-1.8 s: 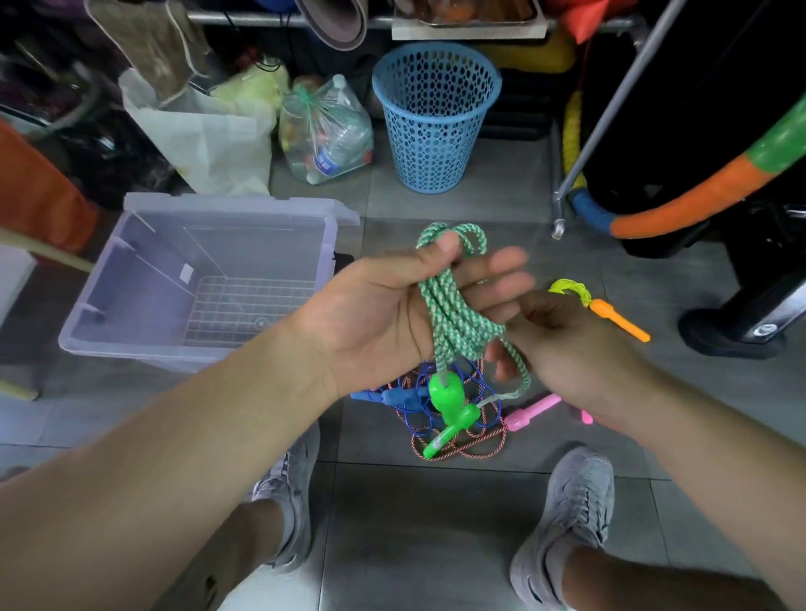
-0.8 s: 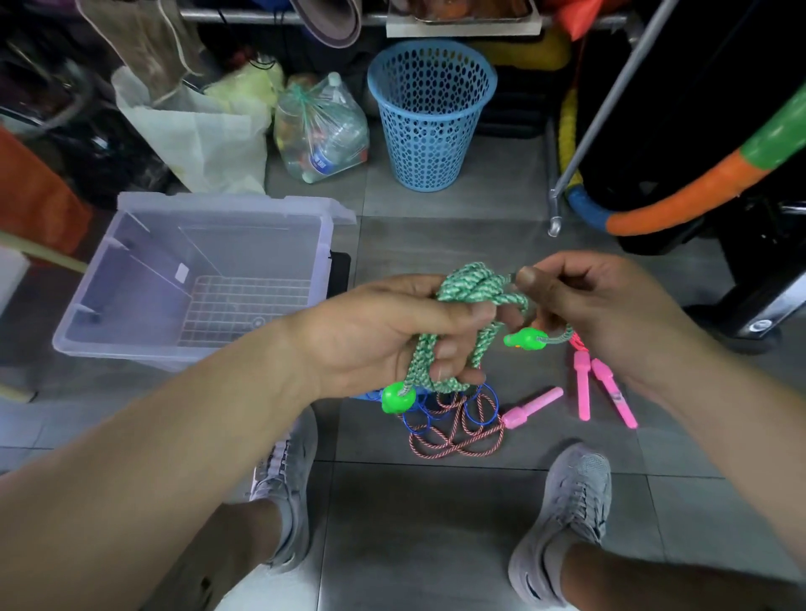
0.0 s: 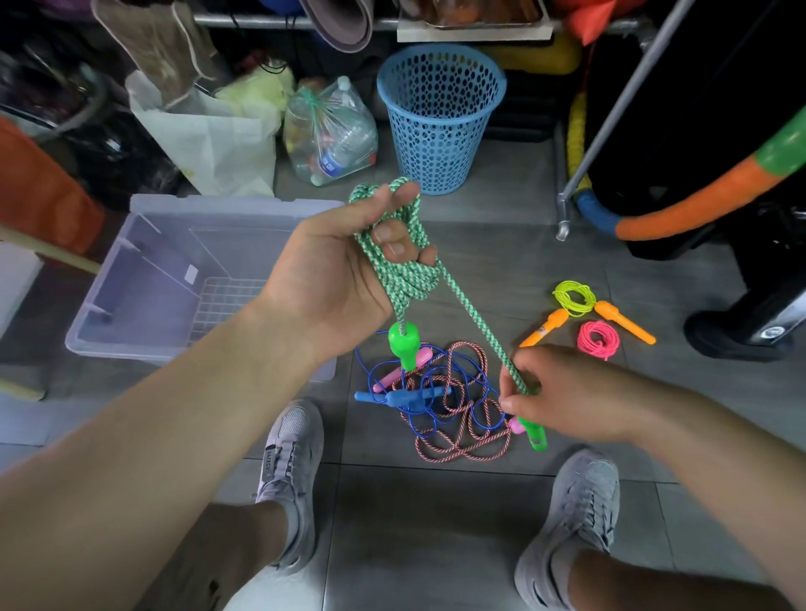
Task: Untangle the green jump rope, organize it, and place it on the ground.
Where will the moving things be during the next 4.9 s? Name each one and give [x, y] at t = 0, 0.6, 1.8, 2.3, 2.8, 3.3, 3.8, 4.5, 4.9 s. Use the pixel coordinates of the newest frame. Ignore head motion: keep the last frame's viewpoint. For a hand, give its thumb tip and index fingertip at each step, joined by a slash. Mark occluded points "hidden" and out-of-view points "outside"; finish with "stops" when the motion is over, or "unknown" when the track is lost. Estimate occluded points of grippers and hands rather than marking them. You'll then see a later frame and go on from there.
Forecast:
green braided jump rope with green handles: [403, 262] [436, 302] [454, 309] [458, 305] [473, 306] [501, 302] [499, 327] [475, 312] [473, 313]
left hand: [398, 199]/[428, 194] [439, 245]/[418, 276] [463, 250]/[447, 287] [459, 236]/[451, 277] [494, 263]/[462, 307] [553, 312]/[505, 372] [512, 303]/[513, 327] [458, 273]/[461, 307] [462, 273]/[479, 281]
right hand: [500, 401]/[508, 404] [557, 270]/[551, 294] [529, 261]/[544, 266] [498, 300]/[518, 299] [534, 272]/[458, 277] [559, 257]/[454, 296] [501, 260]/[468, 303] [469, 395]/[453, 312] [476, 332]/[484, 256]

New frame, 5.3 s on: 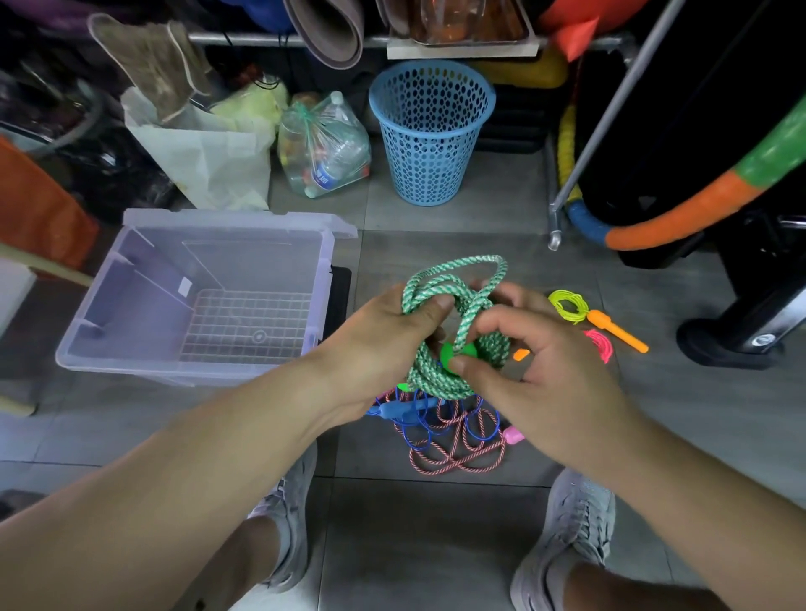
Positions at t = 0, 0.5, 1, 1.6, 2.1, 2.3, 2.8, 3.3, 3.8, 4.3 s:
green braided jump rope with green handles: [456, 334] [455, 316] [456, 330] [461, 294] [436, 288] [418, 283] [423, 291] [449, 305] [465, 295] [448, 276]
left hand: [456, 290]/[466, 304] [439, 283]/[450, 297] [451, 293]/[469, 299] [440, 265]/[466, 279] [428, 257]/[424, 277] [408, 232]/[404, 262] [412, 232]/[417, 281] [435, 248]/[440, 290] [440, 249]/[464, 275] [420, 230]/[448, 258]
right hand: [451, 365]/[463, 358] [564, 268]/[558, 268] [476, 337]/[497, 327] [502, 303]/[455, 286] [512, 373]/[554, 391] [541, 344]/[569, 372] [575, 221]/[549, 248] [521, 271]/[543, 259] [467, 314]/[506, 295] [454, 367]/[476, 357]

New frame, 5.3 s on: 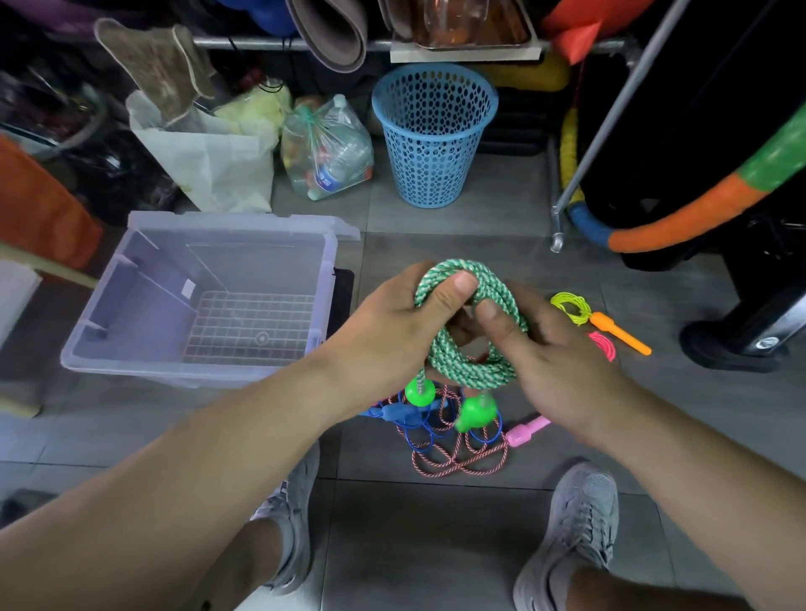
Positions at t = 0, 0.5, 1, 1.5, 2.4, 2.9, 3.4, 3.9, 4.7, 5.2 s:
green braided jump rope with green handles: [471, 328] [515, 299] [505, 320] [511, 319] [478, 316] [482, 324] [529, 295] [491, 312] [472, 322] [468, 322]
left hand: [471, 276]/[478, 298] [425, 363]/[407, 373] [418, 300]/[393, 270] [415, 273]/[405, 259] [502, 336]/[464, 284] [508, 319]/[485, 291] [437, 293]/[409, 318] [432, 291]/[437, 273] [429, 283]/[425, 287] [424, 289]/[420, 290]
right hand: [484, 301]/[458, 304] [532, 276]/[538, 307] [516, 308]/[549, 329] [533, 303]/[532, 319] [495, 305]/[473, 303] [508, 295]/[470, 305] [542, 262]/[548, 286] [501, 302]/[535, 323] [480, 304]/[477, 327] [457, 341]/[472, 336]

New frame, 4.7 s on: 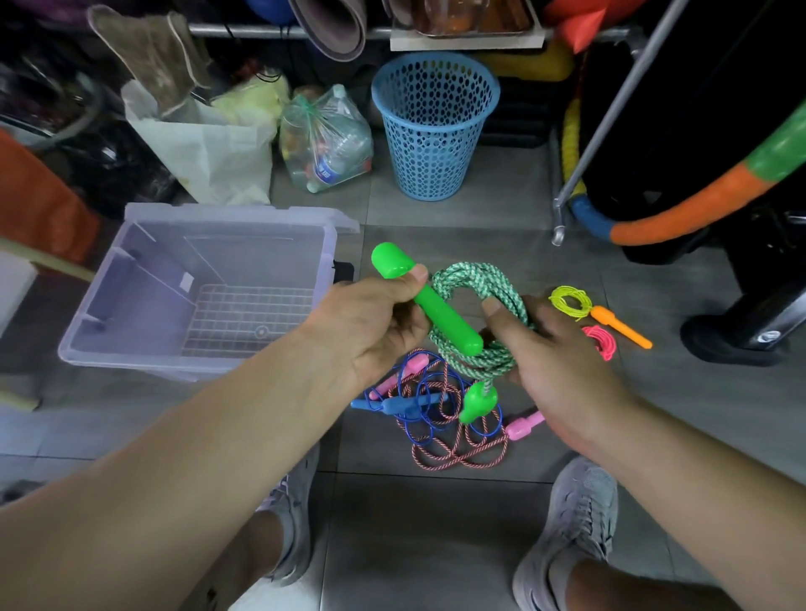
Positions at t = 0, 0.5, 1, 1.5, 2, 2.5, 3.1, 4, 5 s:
green braided jump rope with green handles: [474, 315] [470, 315] [490, 286] [488, 290] [485, 299] [511, 284] [520, 298] [489, 301] [529, 333]
left hand: [430, 275]/[426, 279] [425, 281]/[421, 282] [448, 264]/[422, 252] [487, 299]/[439, 276] [489, 311]/[474, 267] [498, 295]/[479, 290] [470, 268]/[493, 332] [459, 279]/[472, 286] [502, 313]/[470, 338]
right hand: [481, 296]/[479, 320] [458, 334]/[474, 329] [497, 300]/[507, 296] [496, 297]/[470, 287] [495, 295]/[483, 291] [531, 260]/[518, 294] [535, 268]/[532, 276] [522, 277]/[502, 285] [516, 299]/[524, 324]

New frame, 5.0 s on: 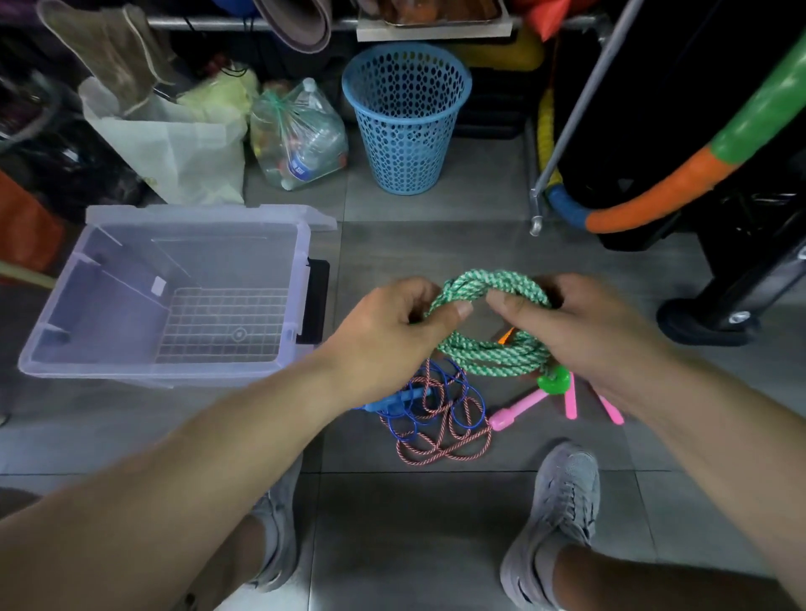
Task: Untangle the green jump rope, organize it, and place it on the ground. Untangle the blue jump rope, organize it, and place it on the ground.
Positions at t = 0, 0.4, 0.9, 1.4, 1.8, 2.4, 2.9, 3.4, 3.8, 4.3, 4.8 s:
green braided jump rope with green handles: [496, 322] [584, 351] [614, 379] [596, 377] stops
blue jump rope with blue handles: [413, 399] [413, 399] [413, 399] [413, 399] [413, 399] [413, 399] [416, 388] [395, 397] [391, 401] [395, 370] [346, 390]
left hand: [468, 303]/[437, 331] [598, 397]/[579, 357] [612, 401]/[595, 385] [598, 394]/[576, 377] [591, 396]/[569, 377] [507, 368]/[498, 368] [407, 393]/[390, 385] [389, 390]/[385, 399] [388, 397]/[379, 391] [396, 358]/[404, 351] [390, 313]/[392, 297]
right hand: [480, 288]/[492, 314] [591, 337]/[582, 324] [631, 384]/[626, 387] [598, 383]/[608, 371] [600, 390]/[610, 371] [552, 403]/[552, 393] [469, 401]/[472, 387] [433, 415]/[445, 392] [422, 383]/[423, 370] [406, 364]/[417, 356] [374, 257]/[393, 240]

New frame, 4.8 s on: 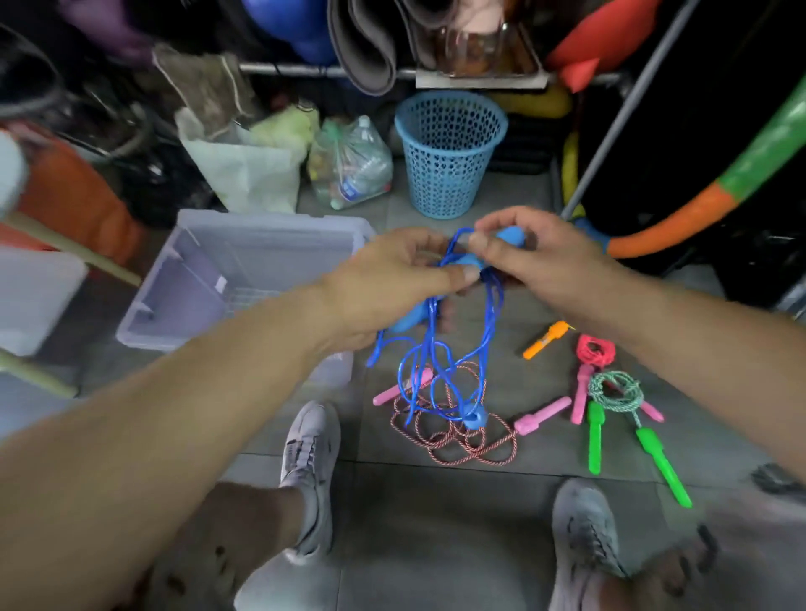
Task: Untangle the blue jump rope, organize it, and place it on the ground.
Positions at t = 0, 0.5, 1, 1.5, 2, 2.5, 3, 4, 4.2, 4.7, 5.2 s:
blue jump rope with blue handles: [441, 328] [443, 316] [482, 285] [495, 303] [479, 329] [457, 309] [441, 330] [452, 308] [456, 313] [472, 335] [472, 333]
left hand: [471, 279]/[472, 268] [492, 240]/[496, 265] [457, 278]/[449, 281] [453, 228]/[458, 249] [443, 237]/[449, 252] [446, 294]/[426, 320] [473, 293]/[467, 261] [463, 255]/[475, 261] [479, 286]/[497, 301] [488, 280]/[498, 311] [490, 268]/[513, 303]
right hand: [464, 236]/[468, 232] [491, 286]/[473, 305] [530, 229]/[528, 209] [510, 264]/[504, 267] [533, 217]/[525, 230] [611, 178]/[590, 198] [473, 342]/[463, 357] [489, 286]/[493, 296] [498, 269]/[494, 281] [482, 275]/[474, 288] [483, 291]/[482, 277]

